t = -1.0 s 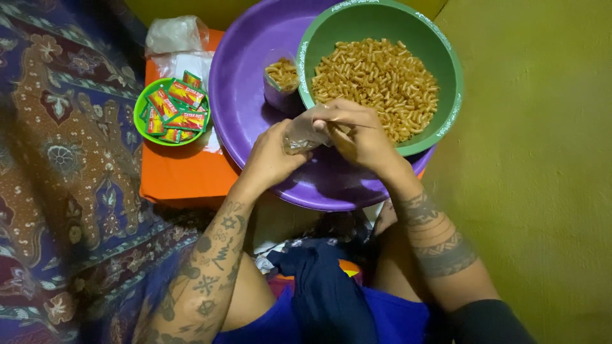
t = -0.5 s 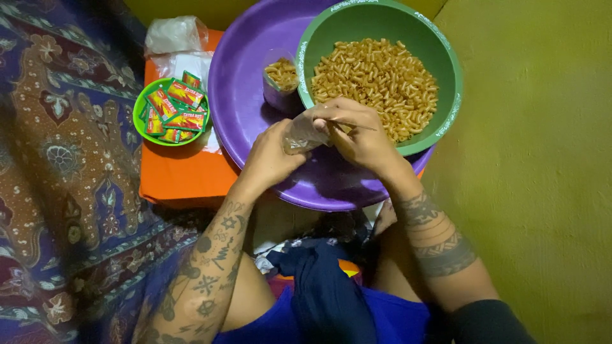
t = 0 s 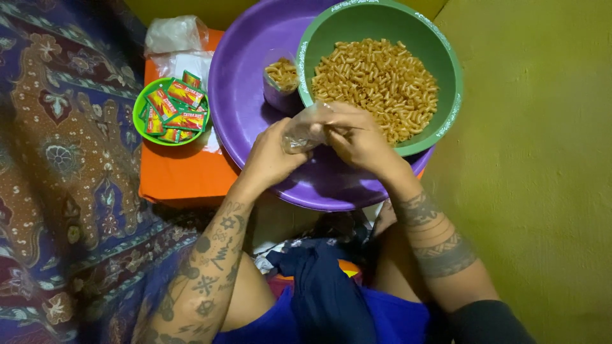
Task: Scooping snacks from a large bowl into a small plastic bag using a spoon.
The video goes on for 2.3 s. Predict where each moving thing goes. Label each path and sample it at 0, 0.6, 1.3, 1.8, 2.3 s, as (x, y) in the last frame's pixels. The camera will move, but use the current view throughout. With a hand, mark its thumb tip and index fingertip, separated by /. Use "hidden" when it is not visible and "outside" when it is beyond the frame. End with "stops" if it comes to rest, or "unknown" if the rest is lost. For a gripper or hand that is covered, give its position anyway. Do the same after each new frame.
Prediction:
right hand: (320, 128)/(310, 125) (311, 130)/(303, 128) (317, 131)/(307, 124) (320, 133)/(303, 126) (315, 134)/(301, 135)

